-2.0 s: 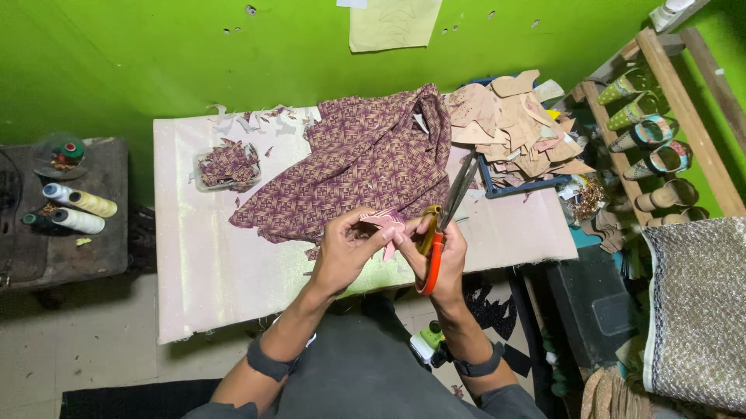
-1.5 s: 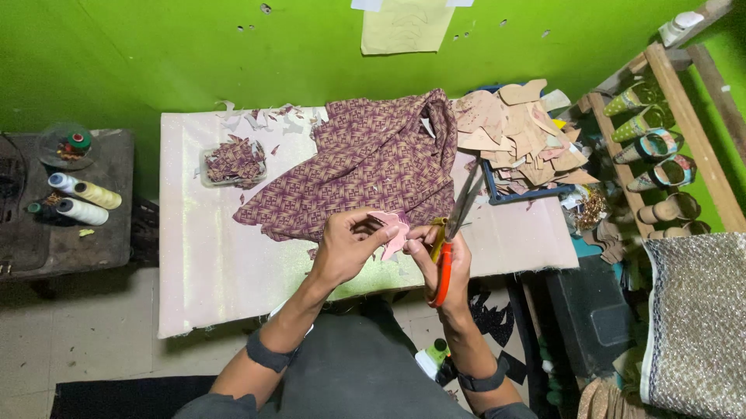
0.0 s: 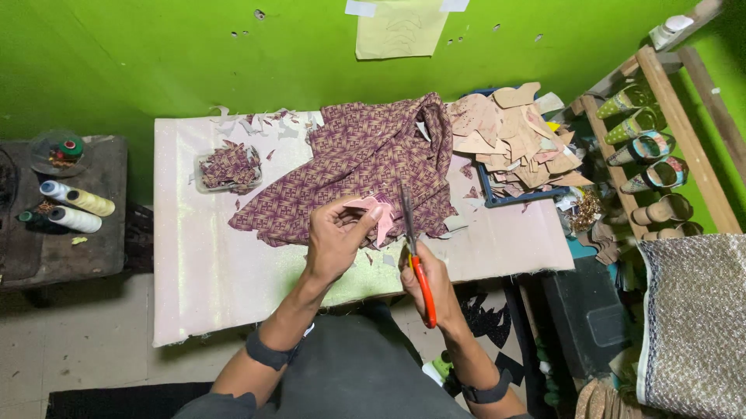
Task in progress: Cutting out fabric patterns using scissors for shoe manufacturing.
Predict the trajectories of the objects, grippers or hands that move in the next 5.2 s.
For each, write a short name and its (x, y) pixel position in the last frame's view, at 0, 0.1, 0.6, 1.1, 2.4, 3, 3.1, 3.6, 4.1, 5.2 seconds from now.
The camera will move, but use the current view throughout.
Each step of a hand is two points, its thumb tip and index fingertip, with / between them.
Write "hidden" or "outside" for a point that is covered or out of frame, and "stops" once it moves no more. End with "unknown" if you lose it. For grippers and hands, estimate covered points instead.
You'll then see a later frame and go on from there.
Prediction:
scissors with orange and yellow handles: (414, 253) (403, 257) (403, 258) (404, 259) (445, 233) (449, 231) (447, 232) (398, 258) (401, 257) (407, 265)
small pink pattern template: (377, 213) (376, 212) (374, 213) (375, 213) (391, 234) (394, 232) (393, 230) (375, 212) (378, 216) (377, 225)
small purple patterned fabric cutout: (375, 204) (375, 202) (374, 201) (376, 201) (396, 227) (399, 224) (399, 220) (381, 202) (382, 205) hidden
left hand: (377, 213)/(379, 207) (377, 210)/(378, 205) (376, 213)/(376, 207) (377, 212)/(376, 208) (394, 236)/(394, 230) (395, 233)/(397, 223) (392, 228)/(394, 217) (374, 210)/(371, 200) (378, 216)/(376, 206) (379, 225)/(381, 213)
right hand: (403, 270)/(404, 266) (397, 278)/(394, 271) (394, 278)/(399, 272) (399, 283)/(402, 276) (404, 241)/(422, 238) (408, 238)/(428, 237) (408, 237)/(426, 237) (396, 284)/(381, 271) (406, 282)/(390, 281) (407, 294)/(404, 282)

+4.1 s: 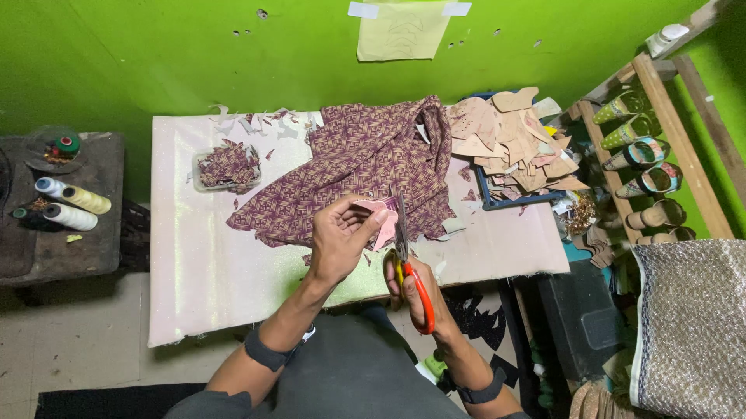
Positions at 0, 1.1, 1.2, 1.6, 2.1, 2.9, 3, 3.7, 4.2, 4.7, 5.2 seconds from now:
scissors with orange and yellow handles: (404, 258) (410, 266) (411, 266) (415, 267) (417, 271) (415, 267) (415, 266) (447, 240) (420, 269) (410, 270) (405, 272)
small pink pattern template: (382, 216) (382, 226) (382, 226) (383, 231) (386, 235) (394, 239) (395, 237) (398, 249) (386, 238) stops
left hand: (382, 216)/(381, 206) (384, 226)/(386, 214) (385, 226)/(386, 215) (386, 229)/(375, 207) (390, 234)/(374, 208) (395, 237)/(394, 223) (394, 235)/(392, 221) (399, 251)/(399, 240) (389, 234)/(387, 218) (384, 229)/(385, 217) (380, 235)/(381, 225)
right hand: (410, 283)/(392, 282) (412, 295)/(406, 283) (417, 295)/(409, 285) (422, 295)/(415, 289) (423, 306)/(420, 289) (422, 304)/(409, 282) (421, 299)/(411, 287) (409, 246)/(427, 245) (408, 289)/(417, 283) (410, 291)/(402, 287) (400, 290)/(399, 289)

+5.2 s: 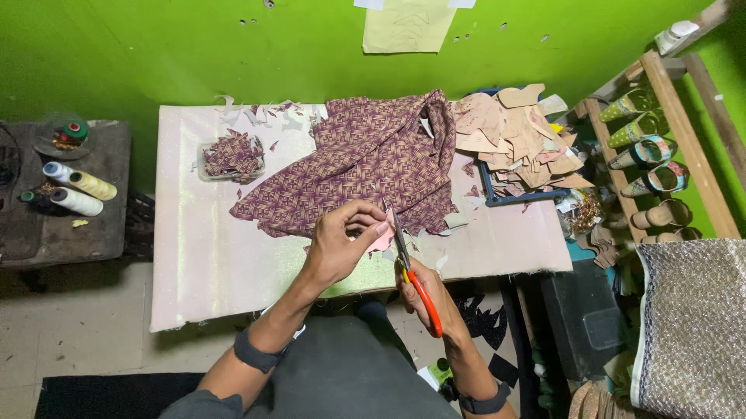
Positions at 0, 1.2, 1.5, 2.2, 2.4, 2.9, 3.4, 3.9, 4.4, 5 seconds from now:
scissors with orange and yellow handles: (407, 265) (410, 262) (426, 250) (430, 259) (433, 251) (422, 244) stops
small pink pattern template: (385, 232) (389, 230) (382, 232) (416, 231) (419, 233) (409, 236) (346, 271) (249, 306) (227, 253) (216, 177)
small purple patterned fabric cutout: hidden hidden hidden hidden hidden (405, 240) (318, 293) (229, 328) (193, 259) (190, 166)
left hand: (382, 227)/(384, 217) (386, 225)/(383, 215) (382, 227)/(384, 218) (419, 230)/(416, 225) (422, 231)/(415, 228) (413, 239)/(403, 240) (312, 283)/(311, 281) (222, 318)/(217, 309) (184, 265)/(178, 261) (177, 173)/(178, 171)
right hand: (401, 281)/(400, 282) (403, 291)/(407, 289) (413, 261)/(433, 260) (450, 254)/(447, 253) (458, 243)/(450, 240) (416, 233)/(409, 229) (336, 258)/(331, 263) (233, 327)/(241, 319) (203, 256)/(205, 255) (206, 162)/(204, 157)

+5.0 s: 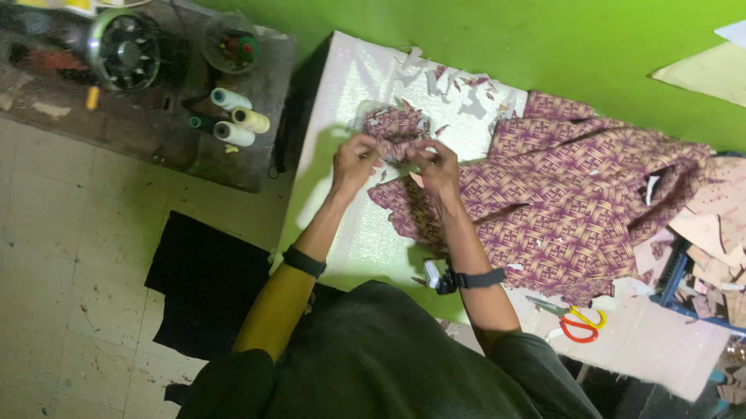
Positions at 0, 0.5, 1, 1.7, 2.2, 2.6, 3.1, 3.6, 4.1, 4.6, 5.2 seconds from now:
small pink pattern template: (417, 177) (432, 234) (440, 294) (487, 365) (561, 325) hidden hidden hidden hidden hidden hidden
large purple patterned fabric: (559, 192) (559, 192) (559, 192) (559, 192) (550, 194) (608, 240) (622, 215) (642, 201) (618, 212) (591, 206) (615, 223)
left hand: (377, 151)/(377, 146) (374, 209)/(373, 206) (394, 274)/(399, 264) (419, 246)/(406, 231) (454, 220)/(449, 218) (593, 303)/(591, 296) (591, 209)/(597, 192) (600, 226)/(613, 208) (532, 233)/(547, 219) (427, 162)/(434, 144) (650, 286)/(643, 263)
right hand: (415, 155)/(414, 146) (431, 212)/(428, 209) (447, 294)/(451, 280) (504, 358)/(500, 347) (558, 310)/(553, 309) (603, 289)/(593, 286) outside outside (676, 298)/(678, 278) (664, 305)/(673, 295) (732, 371)/outside

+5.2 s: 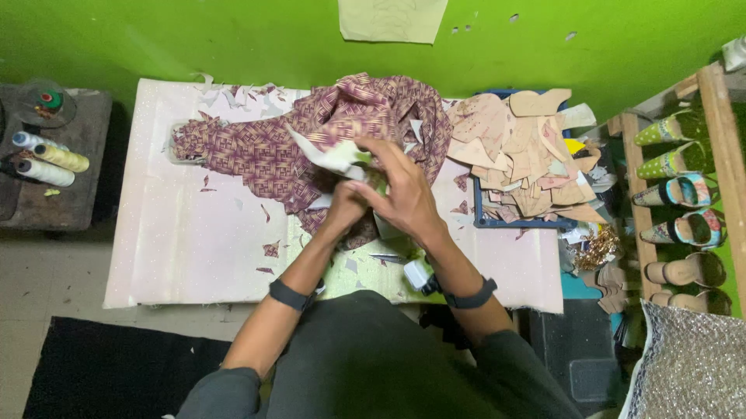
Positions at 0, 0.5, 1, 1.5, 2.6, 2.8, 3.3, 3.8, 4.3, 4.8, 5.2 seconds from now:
small pink pattern template: hidden hidden hidden hidden (423, 184) (385, 187) (369, 185) stops
large purple patterned fabric: (338, 145) (354, 139) (349, 134) (347, 137) (350, 115) (349, 115) (346, 113) (343, 118) (346, 123) (348, 121) (351, 117)
left hand: (379, 183)/(376, 170) (300, 117)/(306, 107) (261, 106)/(273, 90) (267, 165)/(305, 161) (375, 196)/(378, 197) (373, 198)/(379, 189) (376, 202)/(380, 184) (365, 190)/(373, 178) (366, 190)/(370, 183) (356, 182)/(360, 184) (367, 188)/(368, 180)
right hand: (353, 186)/(362, 149) (413, 191)/(412, 175) (435, 164)/(431, 151) (446, 164)/(444, 153) (425, 168)/(413, 143) (403, 173)/(395, 169) (386, 179)/(387, 173) (388, 180)/(397, 176) (389, 184)/(392, 175) (389, 173)/(390, 166) (392, 172)/(394, 168)

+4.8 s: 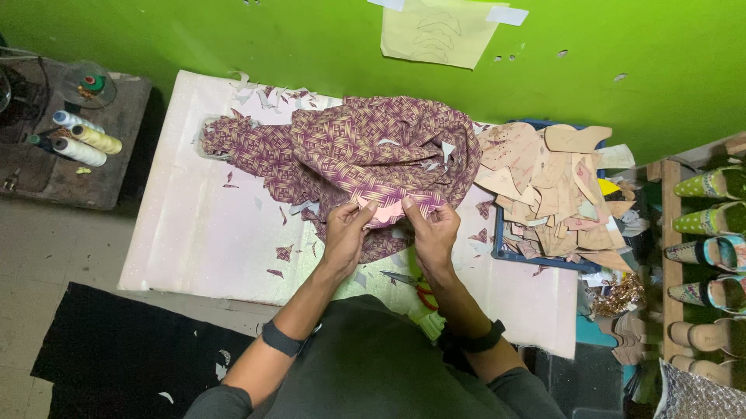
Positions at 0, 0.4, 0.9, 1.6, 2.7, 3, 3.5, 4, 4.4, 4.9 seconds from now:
scissors with orange and yellow handles: (416, 280) (416, 280) (416, 280) hidden (405, 289) (392, 290) (354, 279) (350, 265) stops
small pink pattern template: (386, 211) (385, 211) (388, 213) (376, 222) (334, 223) (335, 220) (331, 213) (333, 216) stops
left hand: (372, 205)/(376, 208) (383, 213)/(384, 205) (385, 216)/(386, 209) (377, 225)/(377, 213) (332, 227)/(337, 210) (332, 224)/(336, 208) (329, 213)/(327, 202) (330, 219)/(322, 212) (330, 224)/(329, 212) (331, 225)/(330, 211)
right hand: (407, 201)/(409, 194) (410, 201)/(413, 196) (411, 201)/(413, 197) (400, 259)/(399, 250) (406, 305)/(425, 297) (383, 307)/(386, 301) (367, 289)/(326, 295) (364, 273)/(317, 274) (358, 274)/(326, 288) (358, 277)/(333, 302)

